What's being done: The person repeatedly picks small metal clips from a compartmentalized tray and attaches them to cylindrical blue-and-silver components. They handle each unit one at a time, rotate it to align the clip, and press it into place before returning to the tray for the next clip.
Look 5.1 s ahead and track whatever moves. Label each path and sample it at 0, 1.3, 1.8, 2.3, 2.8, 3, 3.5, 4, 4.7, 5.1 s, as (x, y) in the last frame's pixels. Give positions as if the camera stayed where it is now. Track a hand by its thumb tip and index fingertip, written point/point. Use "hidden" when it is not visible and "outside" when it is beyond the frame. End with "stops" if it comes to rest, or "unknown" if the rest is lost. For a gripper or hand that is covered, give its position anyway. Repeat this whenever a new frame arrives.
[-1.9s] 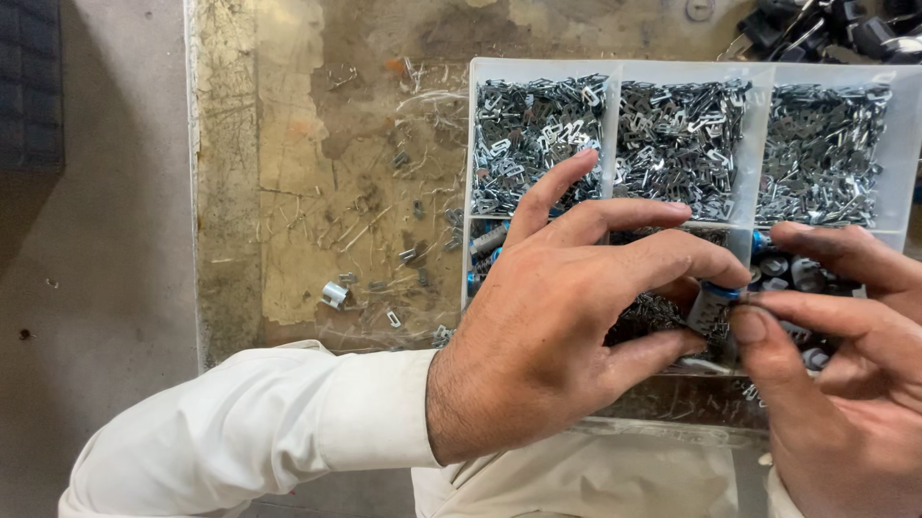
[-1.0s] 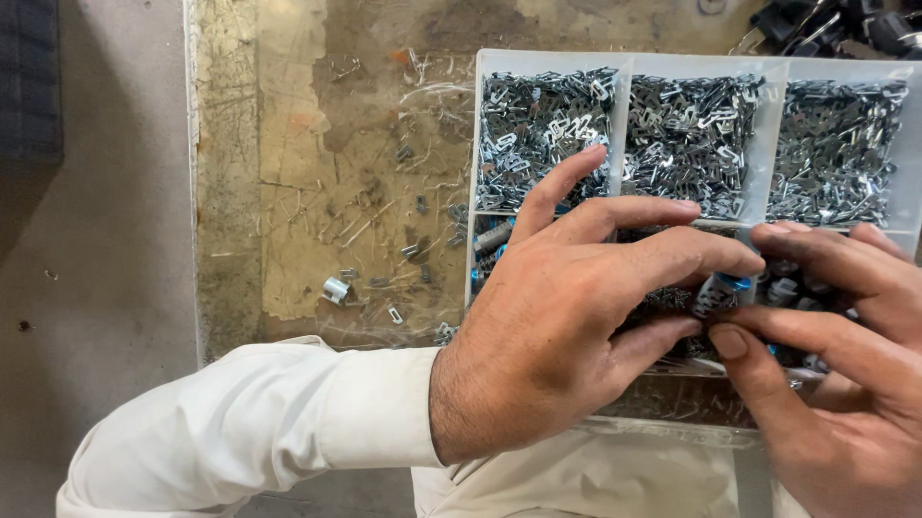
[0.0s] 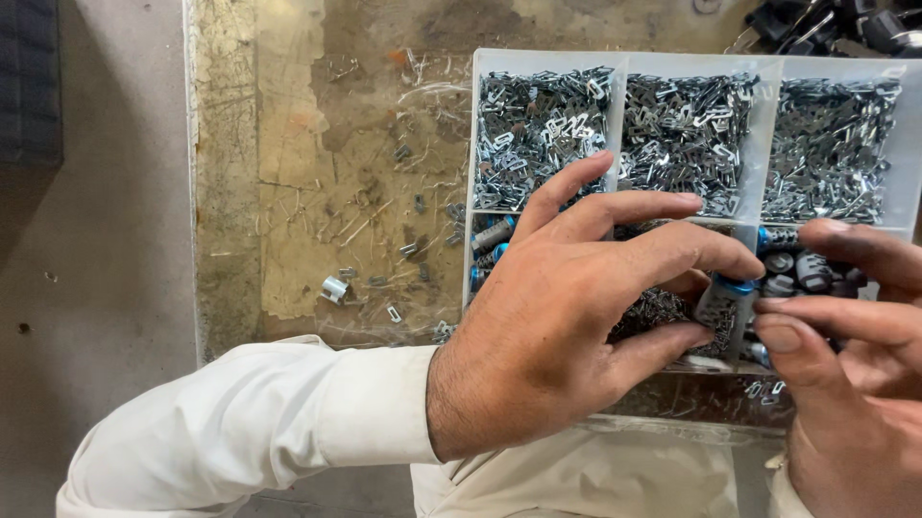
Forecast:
blue-capped lock cylinder: (723, 301) (726, 288) (722, 295) (725, 307) (727, 314) (725, 315) (718, 298) outside (642, 510) outside
black-headed keys on a ring: hidden hidden hidden hidden hidden hidden hidden hidden outside (764, 325)
left hand: (698, 345)/(750, 264) (717, 341)/(755, 237) (699, 338)/(758, 259) (695, 348)/(762, 281) (709, 373)/(747, 283) (712, 377)/(744, 280) (700, 338)/(755, 263) outside/(637, 508) outside/(638, 480) outside/(655, 504)
right hand: (770, 323)/(771, 322) (741, 305)/(761, 288) (751, 323)/(767, 308) (740, 329)/(760, 324) (743, 308)/(759, 329) (743, 307)/(762, 325) (802, 316)/(750, 312) outside outside (837, 419)/(851, 385)

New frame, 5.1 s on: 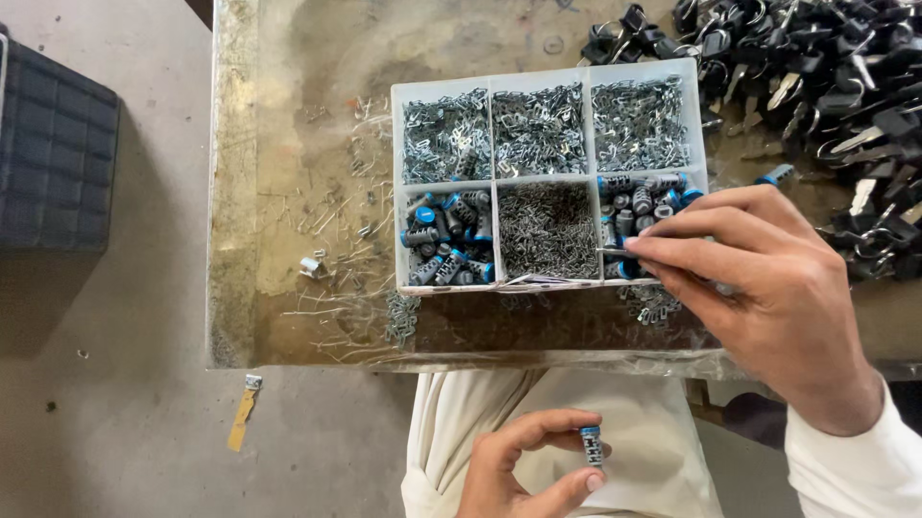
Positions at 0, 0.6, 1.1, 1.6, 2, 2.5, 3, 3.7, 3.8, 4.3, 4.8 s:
blue-capped lock cylinder: (592, 445) (581, 431) (563, 415) (572, 404) (474, 370) (416, 368) (416, 372) (439, 371) (438, 372) (485, 382) (487, 383)
blue-capped lock cylinder: (774, 177) (789, 165) (601, 163) (466, 162) stops
black-headed keys on a ring: (637, 255) (671, 254) stops
left hand: (594, 479)/(588, 422) (582, 462)/(579, 408) (571, 449)/(563, 394) (576, 437)/(568, 380) (488, 395)/(470, 350) (431, 391)/(413, 349) (428, 395)/(413, 351) (451, 397)/(436, 349) (450, 395)/(435, 349) (491, 412)/(483, 356) (493, 409)/(485, 351)
right hand: (653, 271)/(648, 240) (769, 178)/(791, 161) (537, 306)/(538, 256) (645, 368)/(651, 342) (503, 365)/(486, 320) (459, 350)/(409, 302) (473, 347)/(433, 310) (484, 358)/(472, 320) (485, 360)/(469, 327) (518, 382)/(523, 347) (517, 385)/(515, 364)

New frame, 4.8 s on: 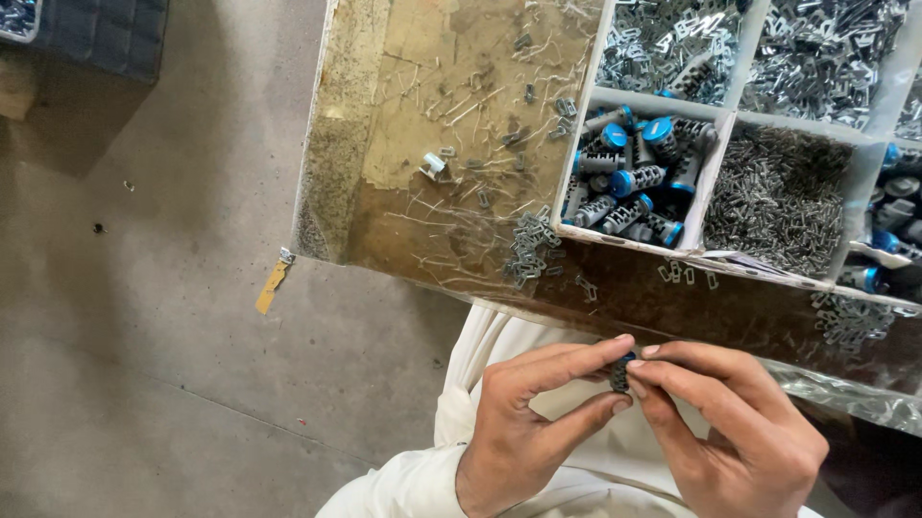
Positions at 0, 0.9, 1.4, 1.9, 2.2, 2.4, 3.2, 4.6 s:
blue-capped lock cylinder: (621, 373) (611, 359) (620, 367) (593, 349) (622, 365) (642, 377) (671, 388) (714, 404)
left hand: (619, 404)/(629, 334) (616, 398)/(609, 329) (625, 399)/(622, 330) (605, 384)/(591, 317) (627, 401)/(618, 334) (649, 417)/(639, 345) (672, 425)/(678, 353) (715, 440)/(715, 377)
right hand: (643, 378)/(649, 356) (637, 366)/(646, 343) (637, 383)/(649, 361) (645, 342)/(641, 297) (658, 379)/(670, 350) (671, 386)/(693, 359) (686, 402)/(693, 381) (744, 422)/(763, 407)

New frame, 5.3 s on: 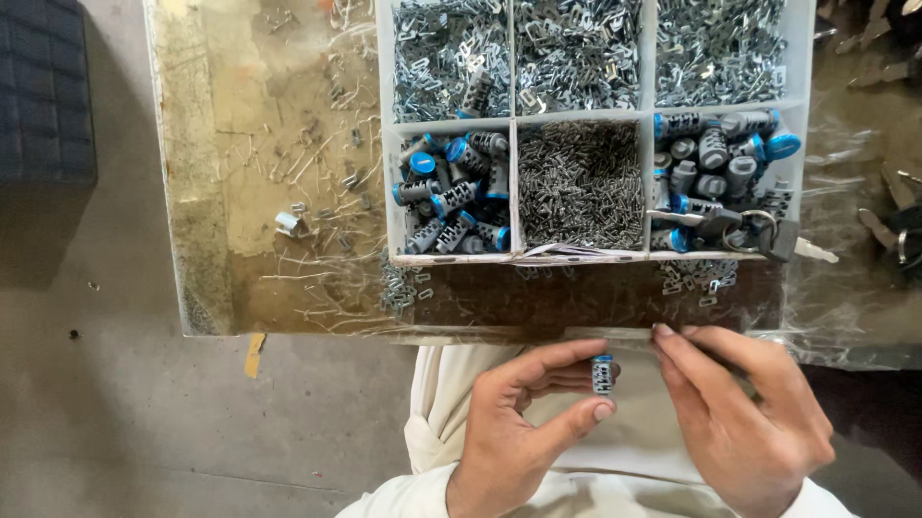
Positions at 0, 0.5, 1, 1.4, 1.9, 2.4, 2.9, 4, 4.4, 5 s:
blue-capped lock cylinder: (602, 374) (589, 369) (584, 374) (558, 361) (568, 365) (581, 368) (592, 393) (575, 383) hidden hidden
blue-capped lock cylinder: (474, 96) (474, 96) (474, 96) (474, 96) (474, 96) (474, 96) (474, 96) (474, 96) (474, 96) (478, 328)
black-headed keys on a ring: (746, 230) (746, 230) (746, 230) (746, 230) (746, 230) (746, 230) (758, 229) (633, 378) hidden hidden
left hand: (607, 410)/(600, 346) (594, 405)/(586, 340) (585, 409)/(583, 340) (566, 396)/(553, 329) (574, 402)/(563, 333) (575, 402)/(577, 334) (591, 420)/(585, 376) (566, 403)/(570, 365) (498, 375)/(493, 330) (500, 386)/(438, 331)
right hand: (665, 345)/(675, 328) (636, 392)/(642, 374) (606, 392)/(609, 371) (601, 320)/(602, 278) (611, 367)/(616, 348) (623, 372)/(618, 343) (736, 298)/(773, 256) (617, 396)/(608, 357) (618, 394)/(595, 326) (479, 352)/(495, 308)

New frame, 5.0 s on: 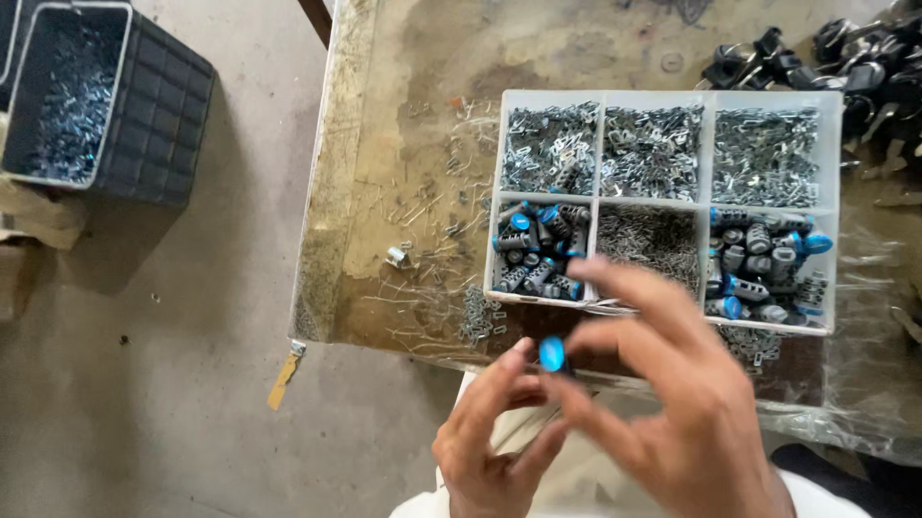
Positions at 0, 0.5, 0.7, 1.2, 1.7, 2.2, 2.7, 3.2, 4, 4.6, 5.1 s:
blue-capped lock cylinder: (555, 360) (649, 268) (692, 234) (689, 248) (685, 251) (682, 251) (684, 253) (687, 264) (686, 254) stops
left hand: (561, 415)/(517, 358) (650, 305)/(645, 238) (678, 249)/(710, 188) (664, 265)/(703, 201) (661, 271)/(696, 204) (657, 262)/(695, 201) (665, 270)/(695, 201) (661, 279)/(696, 212) (661, 270)/(696, 205) (659, 266)/(700, 203) (669, 273)/(696, 202)
right hand: (560, 378)/(578, 343) (692, 279)/(708, 221) (694, 285)/(705, 247) (705, 285)/(714, 252) (714, 270)/(722, 259) (702, 282)/(710, 247) (709, 278)/(722, 265) (706, 286)/(721, 268) (702, 287)/(717, 273) (695, 305)/(716, 286) (719, 275)/(731, 269)

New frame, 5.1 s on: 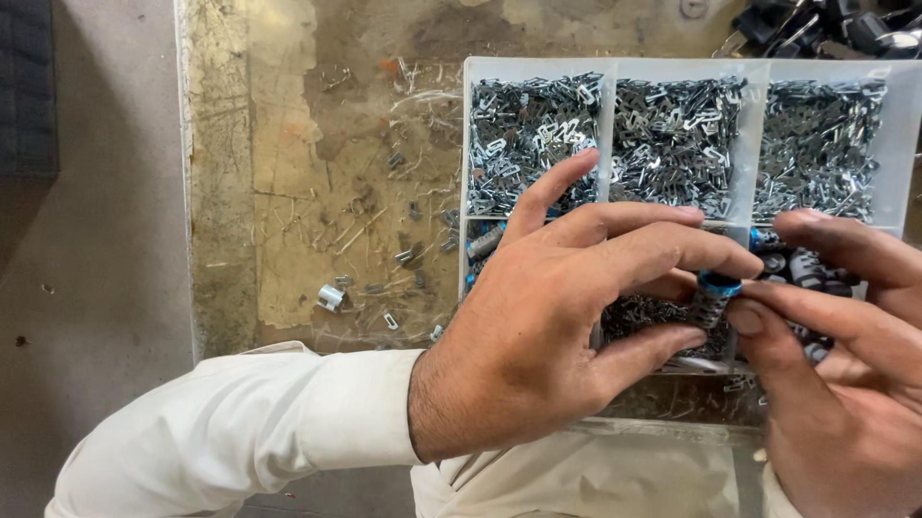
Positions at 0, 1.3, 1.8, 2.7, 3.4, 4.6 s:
blue-capped lock cylinder: (710, 299) (708, 306) (719, 315) (715, 321) (722, 306) (712, 308)
left hand: (696, 352)/(745, 267) (687, 357)/(735, 271) (691, 364)/(746, 286) (696, 369)/(737, 291) (701, 360)/(741, 274) (692, 360)/(736, 268)
right hand: (745, 322)/(757, 307) (747, 321)/(763, 311) (752, 306)/(770, 302) (755, 327)/(775, 317) (762, 340)/(764, 342) (741, 330)/(757, 334)

